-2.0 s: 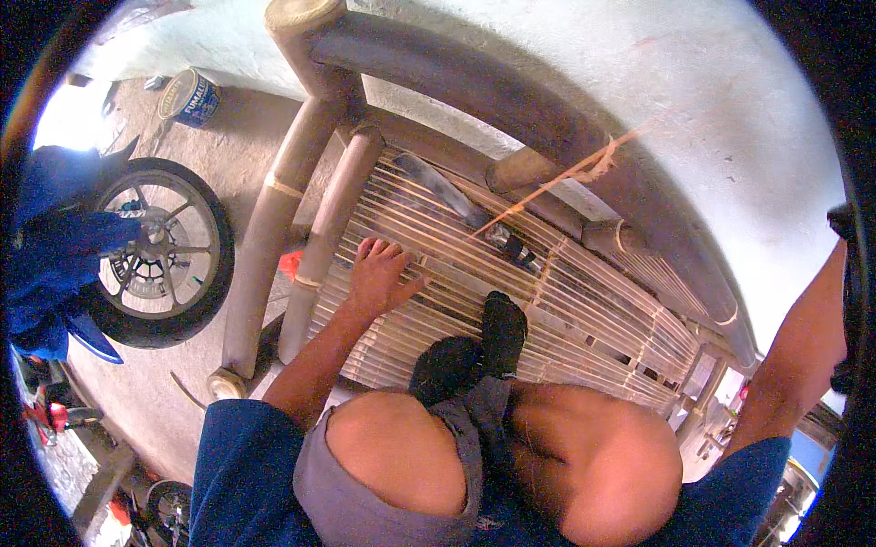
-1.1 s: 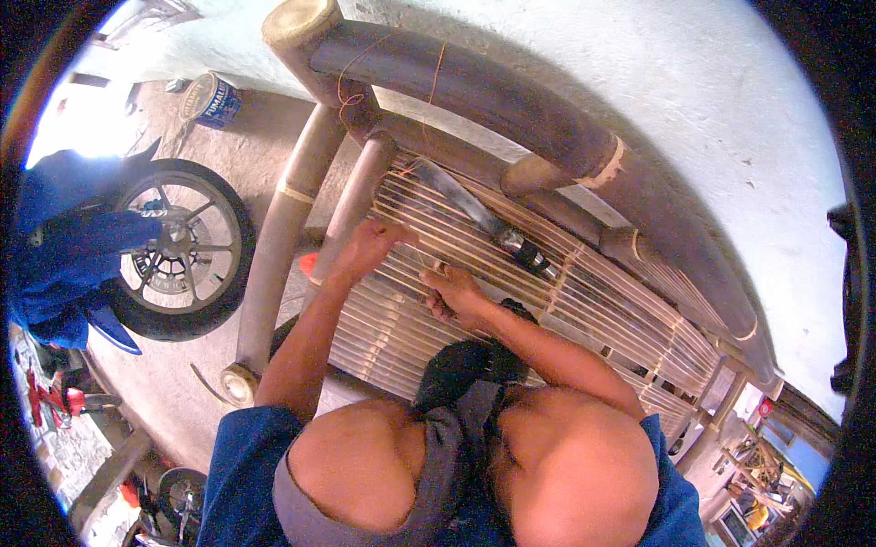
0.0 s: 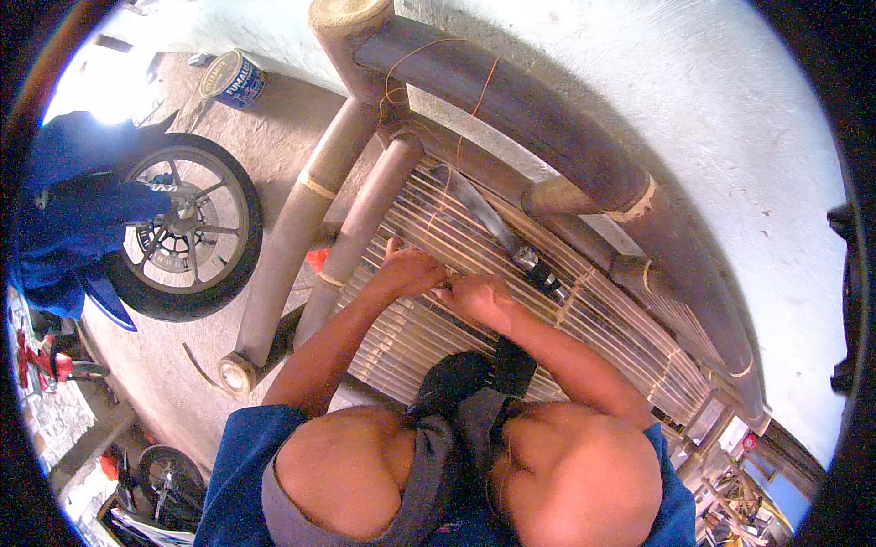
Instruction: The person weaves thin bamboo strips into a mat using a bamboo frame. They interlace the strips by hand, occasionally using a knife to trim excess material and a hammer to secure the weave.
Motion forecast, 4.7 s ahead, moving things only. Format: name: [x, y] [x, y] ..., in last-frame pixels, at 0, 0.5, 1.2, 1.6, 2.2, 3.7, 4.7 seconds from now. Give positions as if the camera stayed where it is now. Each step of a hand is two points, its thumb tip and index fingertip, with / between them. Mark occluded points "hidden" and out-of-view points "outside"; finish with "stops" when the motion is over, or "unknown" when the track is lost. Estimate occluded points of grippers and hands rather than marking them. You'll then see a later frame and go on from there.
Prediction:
long thin bamboo binding strip: [457, 157] [471, 89] [462, 153] [462, 159] [467, 149] [623, 295] [451, 271]
left hand: [439, 274]/[435, 276] [445, 277]/[438, 272] [448, 281]/[442, 274] [445, 291]/[448, 277] [440, 288]/[437, 284] [449, 291]/[434, 275] [453, 295]/[434, 278]
right hand: [440, 289]/[450, 281] [470, 293]/[479, 294] [458, 281]/[457, 285] [455, 292]/[447, 294] [450, 290]/[457, 282] [794, 325]/[817, 303] [449, 274]/[459, 285]

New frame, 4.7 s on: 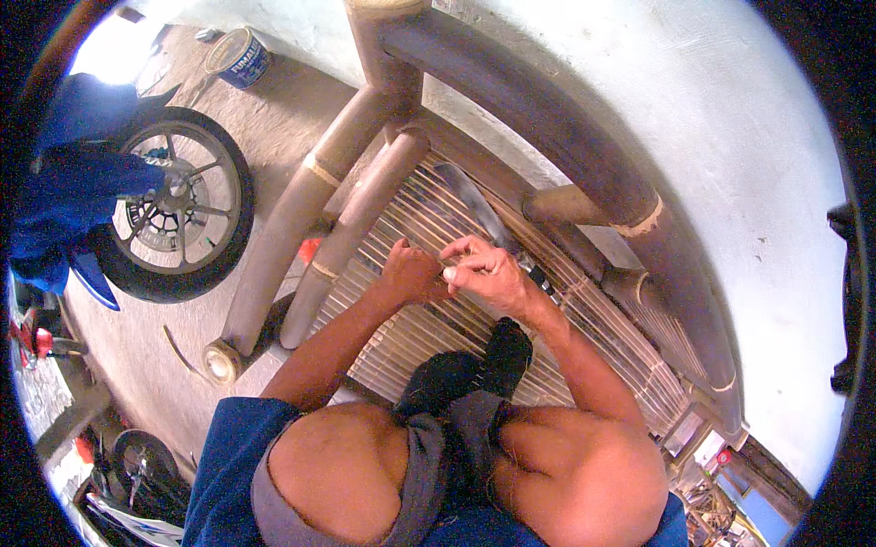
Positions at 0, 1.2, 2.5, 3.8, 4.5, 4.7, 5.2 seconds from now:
long thin bamboo binding strip: [446, 271] [395, 217] [468, 413] [513, 366] [509, 338] stops
left hand: [444, 295]/[427, 276] [361, 227]/[370, 234] [498, 344]/[502, 326] [530, 316]/[525, 324] [515, 328]/[485, 316] [525, 330]/[490, 325] [518, 339]/[507, 327]
right hand: [449, 274]/[456, 285] [428, 261]/[427, 233] [512, 335]/[520, 336] [509, 378]/[517, 364] [506, 330]/[501, 333] [513, 326]/[508, 330] [516, 345]/[522, 348]

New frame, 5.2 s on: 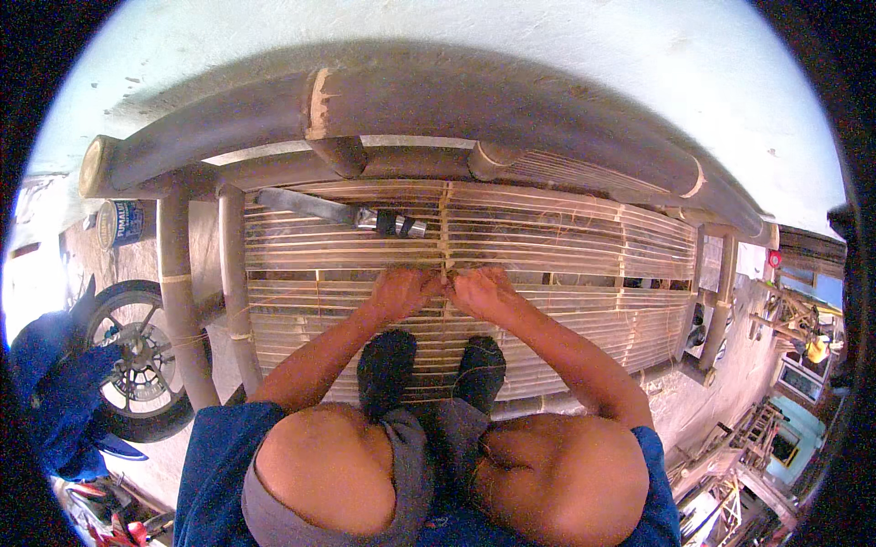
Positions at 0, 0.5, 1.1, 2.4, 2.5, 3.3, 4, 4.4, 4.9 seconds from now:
long thin bamboo binding strip: [446, 287] [464, 286] [444, 293] [522, 310] [522, 311] [443, 284] [449, 269] [440, 283] [440, 283]
right hand: [449, 289]/[461, 287] [477, 289]/[485, 284] [447, 289]/[441, 294] [644, 314]/[699, 268] [678, 300]/[729, 271] [455, 288]/[449, 258] [458, 269]/[457, 268] [452, 284]/[442, 270] [447, 285]/[447, 272]

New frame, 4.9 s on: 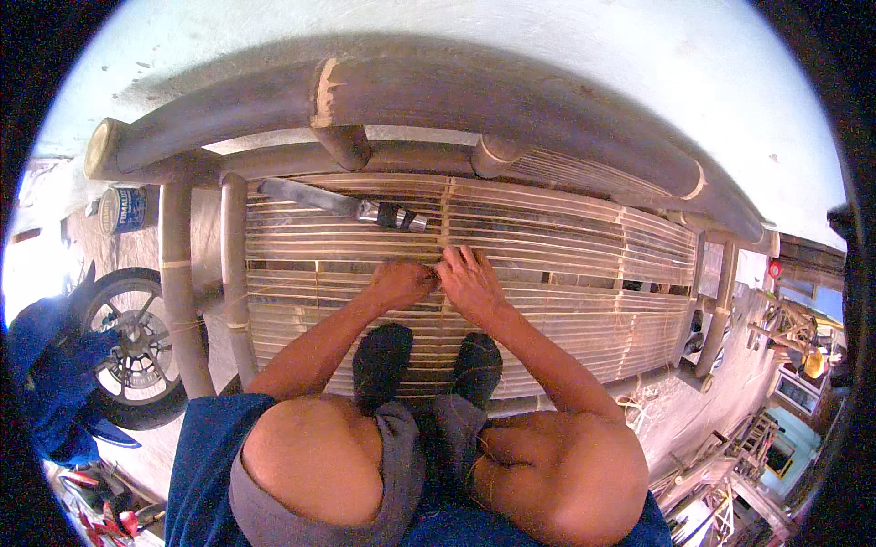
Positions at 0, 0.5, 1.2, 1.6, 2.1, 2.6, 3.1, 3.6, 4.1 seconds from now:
long thin bamboo binding strip: [439, 279] [452, 299] [459, 283] [439, 287] [490, 372] [501, 380] [502, 352] [506, 353] [560, 304]
left hand: [436, 284]/[426, 281] [436, 286]/[427, 282] [450, 304]/[452, 281] [445, 315]/[452, 297] [438, 332]/[429, 318] [384, 306]/[370, 292] [517, 284]/[503, 276] [529, 288]/[512, 282] [542, 299]/[524, 276]
right hand: [446, 281]/[447, 268] [457, 306]/[467, 310] [470, 278]/[475, 301] [438, 286]/[434, 301] [546, 361]/[540, 375] [562, 357]/[558, 367] [530, 298]/[521, 302] [574, 301]/[564, 310] [616, 286]/[611, 300]

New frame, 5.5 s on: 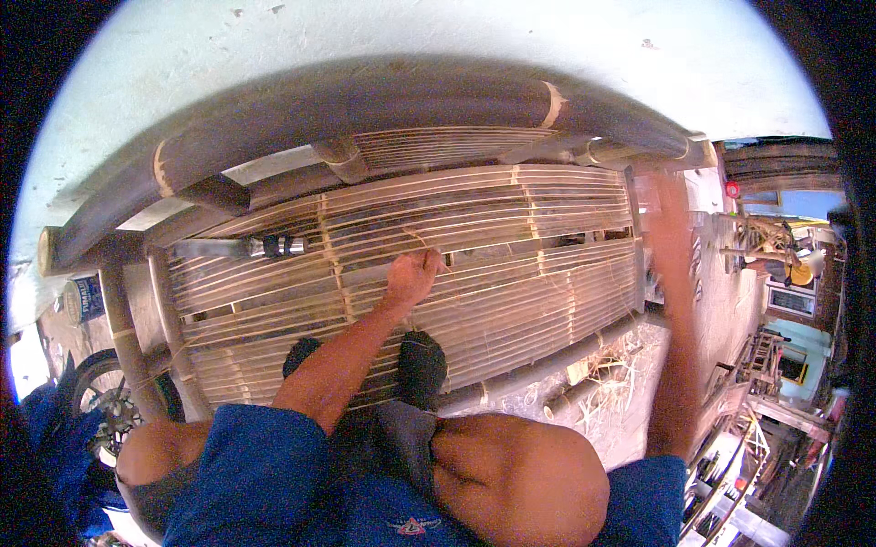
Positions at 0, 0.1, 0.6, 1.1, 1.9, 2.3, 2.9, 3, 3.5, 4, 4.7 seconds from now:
long thin bamboo binding strip: [418, 239] [457, 248] [443, 273] [444, 271] [453, 269] [457, 273] [467, 268] [468, 269] [453, 277] [453, 277] [534, 296]
left hand: [437, 250]/[433, 269] [435, 249]/[439, 266] [439, 266]/[434, 260] [441, 256]/[437, 268] [459, 250]/[451, 286] [456, 260]/[445, 271] [454, 271]/[435, 280] [454, 268]/[435, 279] [451, 275]/[446, 270] [446, 279]/[440, 273] [449, 278]/[435, 273]
right hand: [653, 209]/[654, 184] [513, 246]/[512, 238] [437, 260]/[439, 278] [436, 264]/[435, 277] [442, 254]/[438, 274] [452, 266]/[459, 275] [486, 268]/[486, 261] [483, 269]/[486, 265] [456, 269]/[449, 272] [452, 275]/[462, 268] [676, 288]/[701, 273]

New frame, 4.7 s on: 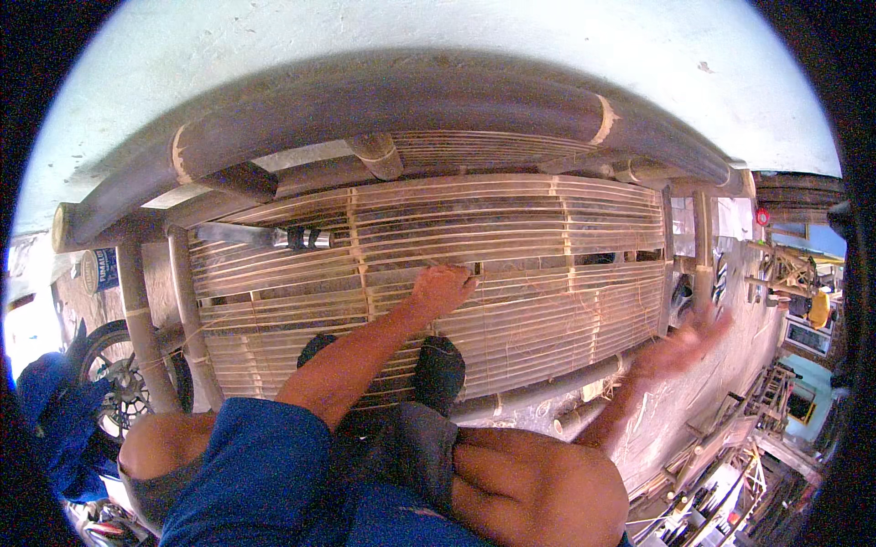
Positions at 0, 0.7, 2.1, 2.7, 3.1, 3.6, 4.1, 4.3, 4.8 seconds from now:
long thin bamboo binding strip: [561, 315] [481, 287] [461, 280] [499, 276] [569, 346] [539, 352] [522, 330] [514, 324] [498, 314]
large knife with black-wrapped handle: [266, 237] [266, 237] [266, 237] [266, 237] [266, 237] [266, 237] [273, 232] [281, 248] [261, 384]
left hand: [476, 285]/[462, 278] [473, 281]/[464, 275] [464, 285]/[457, 282] [471, 285]/[463, 279] [459, 306]/[475, 281] [265, 261]/[268, 240] [307, 246]/[303, 212] [317, 255]/[315, 221] [296, 389]/[285, 362]
right hand: [705, 325]/[730, 312] [484, 292]/[500, 273] [462, 275]/[460, 277] [525, 261]/[510, 268] [576, 336]/[569, 351] [563, 335]/[567, 330] [528, 324]/[532, 322] [516, 323]/[521, 314] [495, 314]/[497, 304]

